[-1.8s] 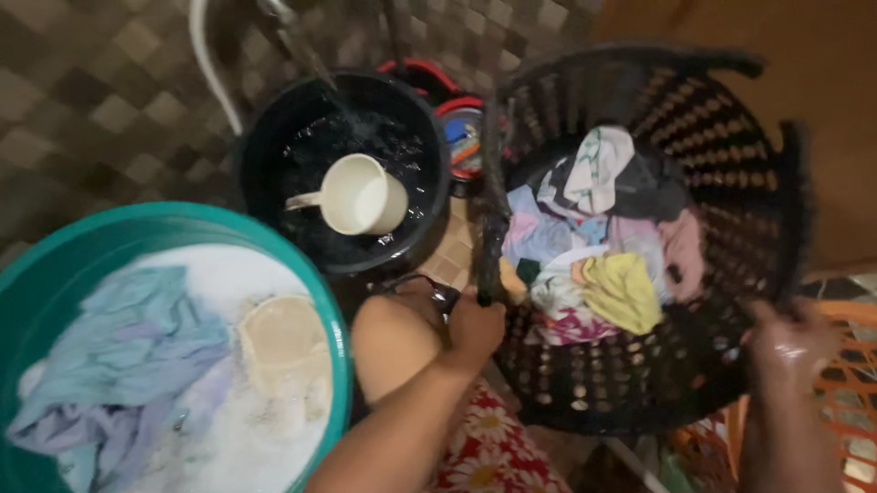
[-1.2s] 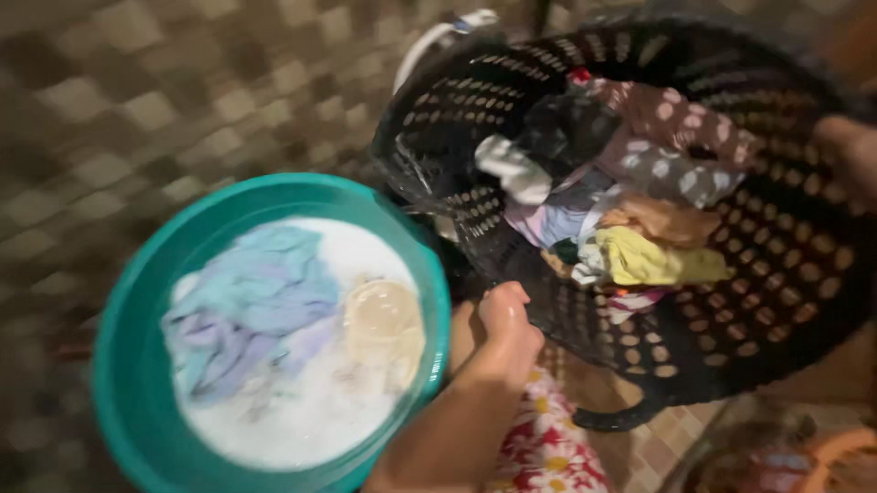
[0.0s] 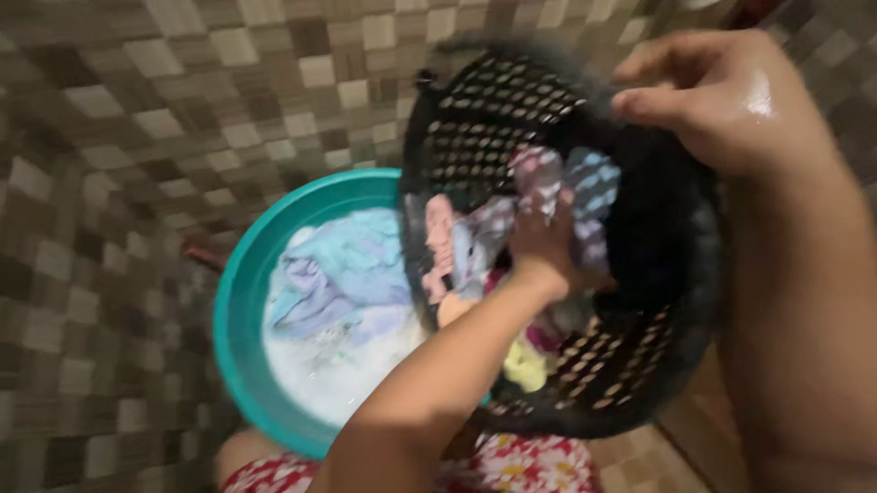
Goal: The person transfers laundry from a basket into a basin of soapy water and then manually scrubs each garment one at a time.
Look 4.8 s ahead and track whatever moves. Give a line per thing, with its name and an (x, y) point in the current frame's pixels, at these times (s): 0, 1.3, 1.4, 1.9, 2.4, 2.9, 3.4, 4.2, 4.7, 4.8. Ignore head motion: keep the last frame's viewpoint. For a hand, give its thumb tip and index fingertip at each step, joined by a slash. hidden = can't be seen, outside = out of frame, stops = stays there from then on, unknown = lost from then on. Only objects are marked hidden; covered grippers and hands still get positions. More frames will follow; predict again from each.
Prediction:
black perforated laundry basket: (569, 246) (541, 259) (542, 256) (539, 242) (550, 229) (561, 253) (560, 254) (522, 272) (519, 249) (519, 245)
bunch of lavender and pale green clothes: hidden (376, 325) (363, 335) (355, 334) (355, 334) (355, 334) (355, 334) hidden hidden hidden
bunch of lilac-grey clothes with pink trim: (480, 240) (480, 240) (480, 240) (480, 240) (484, 251) (433, 237) (359, 266) (280, 334) stops
bunch of yellow, magenta and white clothes: (523, 349) (523, 349) (523, 349) (523, 349) (523, 349) (523, 349) (523, 349) (467, 353) (436, 308) (388, 297)
left hand: (608, 284)/(564, 197) (373, 312)/(347, 287) (362, 324)/(334, 292) (541, 272)/(521, 196) (505, 252)/(506, 233) (406, 206)/(378, 173) (300, 240)/(278, 208) (481, 399)/(521, 358) (429, 318)/(438, 277) (378, 314)/(387, 269)
right hand: (624, 115)/(642, 89) (580, 151)/(591, 127) (589, 148)/(602, 130) (596, 153)/(613, 140) (578, 164)/(596, 145) (611, 157)/(631, 146) (632, 159)/(653, 149) (563, 191)/(579, 184) (562, 136)/(578, 120) (570, 130)/(587, 111)

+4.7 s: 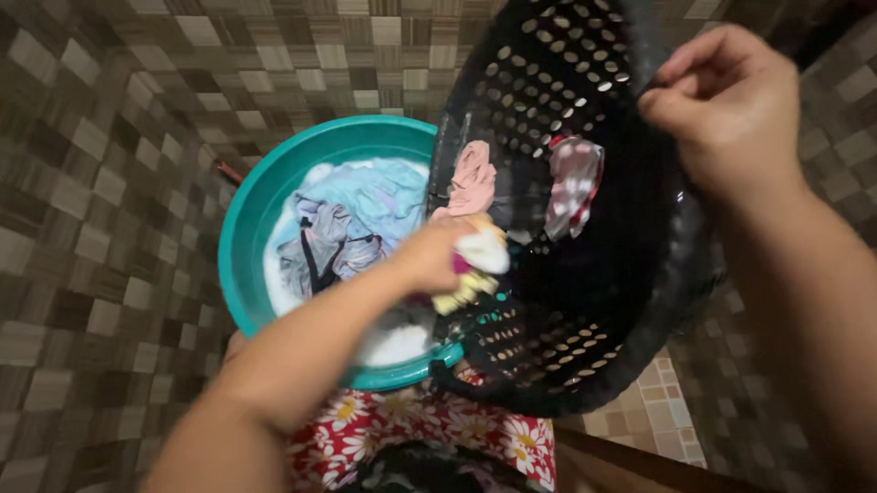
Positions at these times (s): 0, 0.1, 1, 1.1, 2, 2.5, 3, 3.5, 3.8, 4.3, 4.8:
black perforated laundry basket: (573, 212) (573, 209) (600, 164) (603, 168) (599, 193) (576, 199) (558, 193) (597, 197) (575, 211) (557, 210) (585, 208)
bunch of yellow, magenta and white clothes: (473, 263) (429, 245) (377, 287) stops
bunch of pink, white-red and dark grey clothes: (548, 192) (548, 192) (566, 179) (561, 184) (382, 165) (420, 210) stops
black garment: hidden hidden hidden hidden hidden hidden hidden (441, 214) (332, 243) (384, 229) (384, 229)
left hand: (461, 275)/(476, 236) (412, 263)/(426, 221) (568, 231)/(594, 215) (553, 240)/(576, 214) (367, 203)/(383, 177) (432, 219)/(436, 182) (551, 288)/(560, 264) (397, 211)/(407, 187) (306, 212)/(305, 199) (473, 284)/(453, 276) (461, 284)/(470, 286)
right hand: (645, 95)/(668, 78) (655, 91)/(680, 70) (681, 97)/(701, 80) (681, 99)/(703, 80) (702, 80)/(723, 69) (683, 99)/(702, 79) (635, 135)/(651, 116) (698, 115)/(717, 94) (655, 136)/(667, 121) (603, 134)/(613, 112) (686, 120)/(743, 70)

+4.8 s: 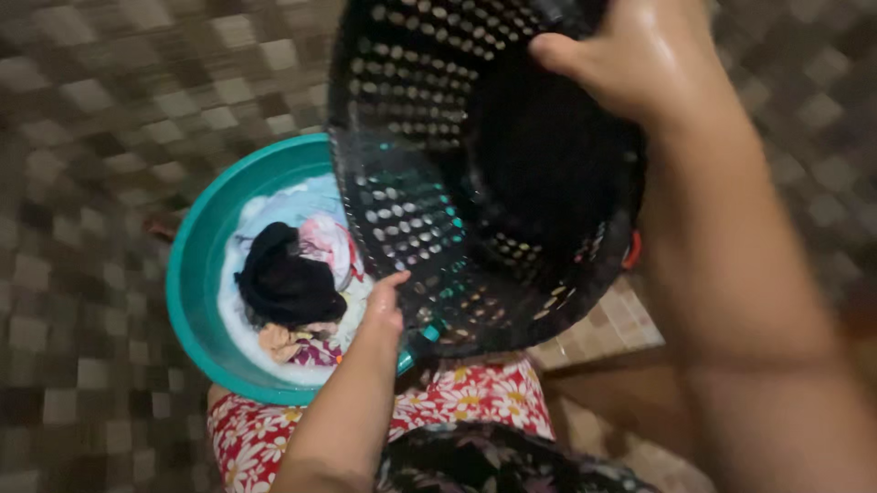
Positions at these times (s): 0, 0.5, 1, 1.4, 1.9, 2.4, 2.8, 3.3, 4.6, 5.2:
black perforated laundry basket: (493, 164) (575, 212) (562, 164) (574, 194) (695, 309) (692, 410) (640, 385) (612, 353) stops
cream plastic water dipper: hidden hidden hidden hidden (523, 200) (523, 200) (523, 200) (523, 200) (516, 185) (597, 150)
left hand: (407, 272)/(417, 270) (403, 267)/(416, 256) (417, 246)/(430, 233) (415, 253)/(418, 243) (535, 276)/(527, 262) (589, 331)/(583, 308) (572, 333)/(577, 330) (573, 326)/(575, 318) (504, 229)/(509, 229) (564, 235)/(569, 240)
right hand: (546, 52)/outside (871, 376)/outside outside (715, 367)/(718, 333) (834, 460)/(824, 451) outside outside/(687, 486) (630, 432)/(617, 417) (531, 203)/(537, 187) (594, 191)/(583, 187)

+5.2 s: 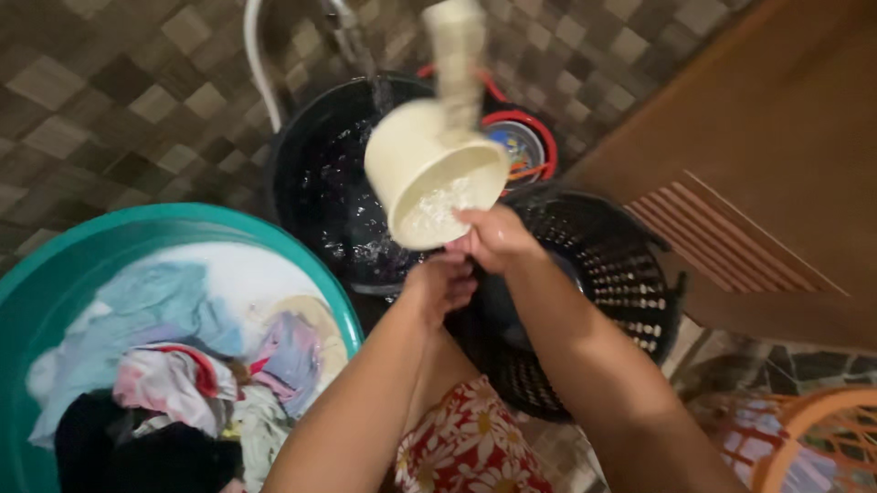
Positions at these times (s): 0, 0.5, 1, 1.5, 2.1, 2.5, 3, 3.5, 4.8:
black perforated laundry basket: (569, 301) (569, 301) (569, 301) (569, 301) (583, 303) (595, 313) (604, 351) (604, 333) (601, 344)
cream plastic water dipper: (433, 173) (643, 107) (449, 202) (432, 219) stops
left hand: (455, 260)/(464, 257) (577, 148)/(589, 157) (448, 256)/(460, 276) (450, 289)/(454, 283) (539, 328)/(545, 322) (550, 334)/(554, 331) (545, 339)/(549, 336) (544, 345)/(547, 343) (569, 363)/(572, 358)
right hand: (458, 207)/(446, 203) (609, 122)/(599, 108) (466, 228)/(464, 217) (545, 296)/(557, 293) (620, 403)/(612, 395) (647, 379)/(634, 377) (686, 287)/(679, 296) (701, 399)/(675, 374) (634, 438)/(637, 447)

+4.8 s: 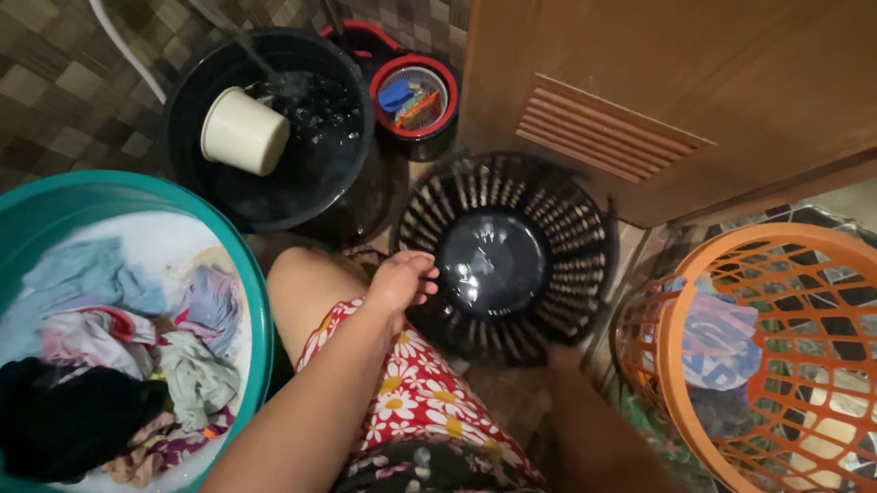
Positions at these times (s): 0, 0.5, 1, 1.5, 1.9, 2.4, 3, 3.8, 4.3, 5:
black perforated laundry basket: (500, 257) (471, 231) stops
orange laundry basket: (761, 356) (761, 356) (793, 361) (760, 348) (719, 337) (714, 327) (690, 315) (700, 314) (688, 297) outside
left hand: (425, 262)/(431, 259) (436, 244)/(449, 236) (456, 276)/(461, 269) (457, 278)/(461, 272) (457, 281)/(461, 272) (450, 283)/(455, 276) (433, 282)/(439, 274) (379, 273)/(389, 260) (362, 254)/(376, 239) (118, 434)/(123, 419)
right hand: (540, 334)/(550, 343) (550, 283)/(584, 262) (636, 329)/(663, 327) (605, 308)/(620, 311) (563, 310)/(577, 309) (572, 291)/(580, 285) (537, 291)/(556, 275) (549, 261)/(553, 270) (532, 255)/(580, 237) (127, 407)/(89, 365)

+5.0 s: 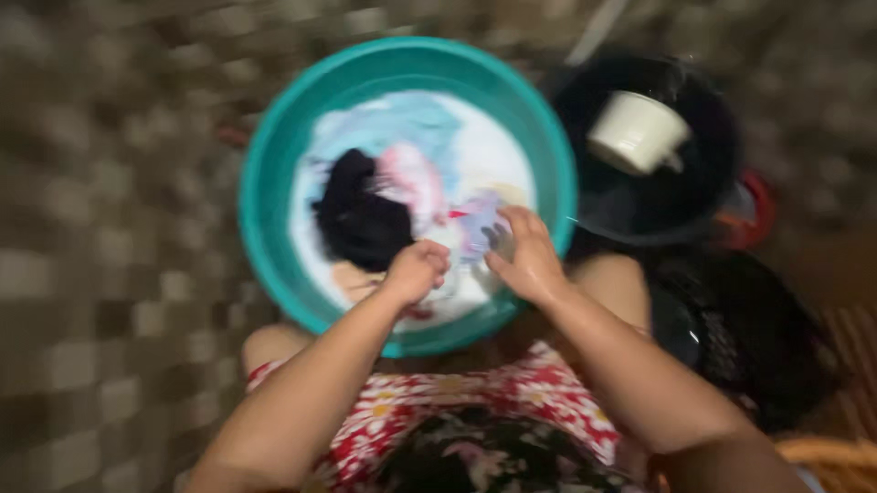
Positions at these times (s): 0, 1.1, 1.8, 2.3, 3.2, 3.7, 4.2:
cream garment: (504, 196) (504, 196) (498, 266) (467, 265) (457, 235) (441, 272) (479, 269)
left hand: (444, 259)/(448, 253) (378, 293)/(375, 267) (408, 285)/(390, 243) (442, 296)/(441, 270) (412, 220)/(414, 198) (437, 294)/(438, 283) (453, 328)/(454, 314)
right hand: (492, 256)/(505, 213) (401, 266)/(398, 239) (506, 270)/(502, 254) (458, 246)/(461, 241) (492, 260)/(486, 240) (479, 281)/(482, 236) (503, 324)/(505, 292)

